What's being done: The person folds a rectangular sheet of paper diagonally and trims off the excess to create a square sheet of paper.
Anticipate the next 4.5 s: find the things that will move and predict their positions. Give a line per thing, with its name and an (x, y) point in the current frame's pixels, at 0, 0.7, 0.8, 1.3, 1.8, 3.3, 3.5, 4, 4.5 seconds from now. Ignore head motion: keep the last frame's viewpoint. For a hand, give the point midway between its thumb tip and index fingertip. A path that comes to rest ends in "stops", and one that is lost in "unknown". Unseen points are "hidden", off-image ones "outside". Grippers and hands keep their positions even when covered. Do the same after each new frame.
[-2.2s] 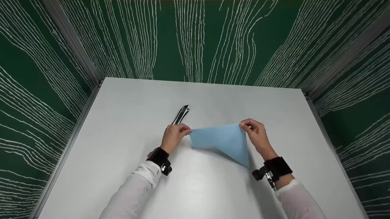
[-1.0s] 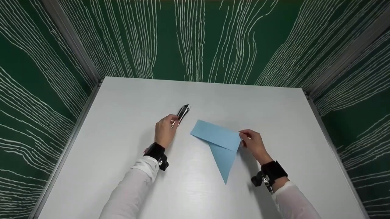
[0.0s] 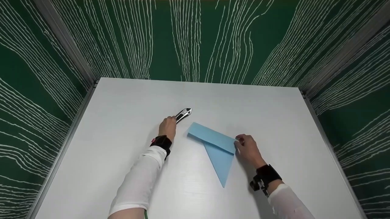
light blue paper sheet: (218, 151) (219, 153) (219, 153) (219, 153) (219, 153) (217, 151) (215, 150) (206, 147) (203, 144)
utility knife: (179, 117) (179, 119) (182, 118) (204, 130) (214, 140) (258, 157) (253, 156) (242, 153) (240, 155)
left hand: (181, 121) (181, 121) (183, 119) (208, 125) (220, 132) (216, 135) (215, 134) (209, 137) (228, 154)
right hand: (244, 139) (245, 134) (245, 132) (227, 130) (222, 138) (264, 156) (259, 155) (249, 152) (247, 153)

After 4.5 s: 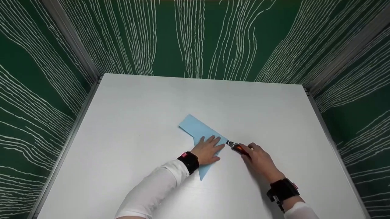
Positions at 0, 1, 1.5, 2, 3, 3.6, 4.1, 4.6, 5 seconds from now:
utility knife: (243, 151) (243, 147) (242, 146) (241, 144) (241, 144) (237, 141) (238, 141) (235, 139) (233, 138)
left hand: (230, 150) (225, 149) (225, 149) (224, 149) (219, 146) stops
right hand: (249, 149) (250, 146) (249, 145) (247, 143) (248, 143) (244, 140) (244, 140) (241, 138) (240, 137)

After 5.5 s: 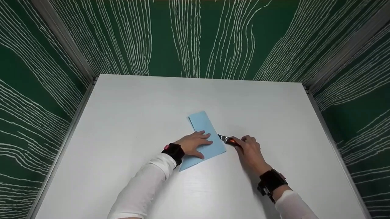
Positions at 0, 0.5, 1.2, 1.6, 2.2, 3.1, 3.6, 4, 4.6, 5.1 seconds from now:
light blue paper sheet: (204, 142) (204, 142) (204, 142) (204, 142) (204, 143) (205, 145) (205, 145) (205, 145) (207, 150) (207, 150)
utility knife: (234, 142) (231, 139) (231, 137) (230, 136) (231, 136) (231, 138) (228, 134) (227, 133) (230, 134) (227, 132)
right hand: (242, 141) (239, 138) (238, 136) (237, 135) (237, 135) (238, 137) (235, 133) stops

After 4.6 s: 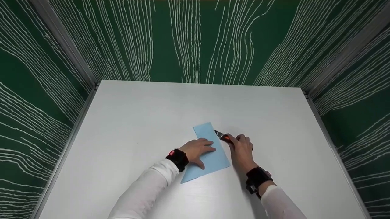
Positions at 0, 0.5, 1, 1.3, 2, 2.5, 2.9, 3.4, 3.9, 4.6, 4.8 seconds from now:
utility knife: (230, 139) (227, 137) (227, 134) (226, 134) (226, 133) (229, 130) (237, 127) (254, 126) (256, 130) stops
right hand: (236, 138) (234, 136) (234, 133) (233, 132) (232, 131) (236, 129) (245, 127) (262, 127) (264, 130) stops

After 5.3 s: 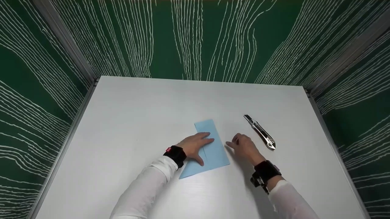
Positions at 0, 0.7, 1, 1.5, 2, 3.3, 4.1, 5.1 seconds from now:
light blue paper sheet: (207, 152) (201, 152) (204, 148) (205, 148) (202, 144) (201, 143) (205, 140) (210, 136)
light blue paper strip: hidden (212, 142) (217, 138) (219, 137) (233, 133) (237, 139) (234, 141) (234, 141)
left hand: (217, 151) (210, 142) (207, 142) (207, 143) (202, 142) (200, 141) (201, 137) (204, 133)
right hand: (239, 141) (227, 149) (232, 144) (235, 139) (249, 132) (247, 143) (234, 135) (231, 126)

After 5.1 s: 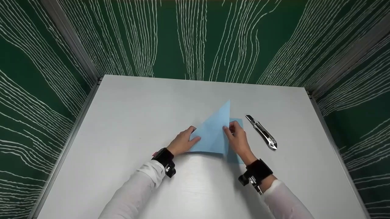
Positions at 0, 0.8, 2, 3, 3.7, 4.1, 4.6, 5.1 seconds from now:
light blue paper sheet: (213, 135) (212, 135) (199, 139) stops
left hand: (207, 132) (205, 126) (194, 130) (201, 139) (194, 148) (195, 145) (193, 139) (191, 137)
right hand: (233, 126) (233, 124) (225, 133) (214, 139) (214, 136) (213, 135) (215, 131) (216, 130)

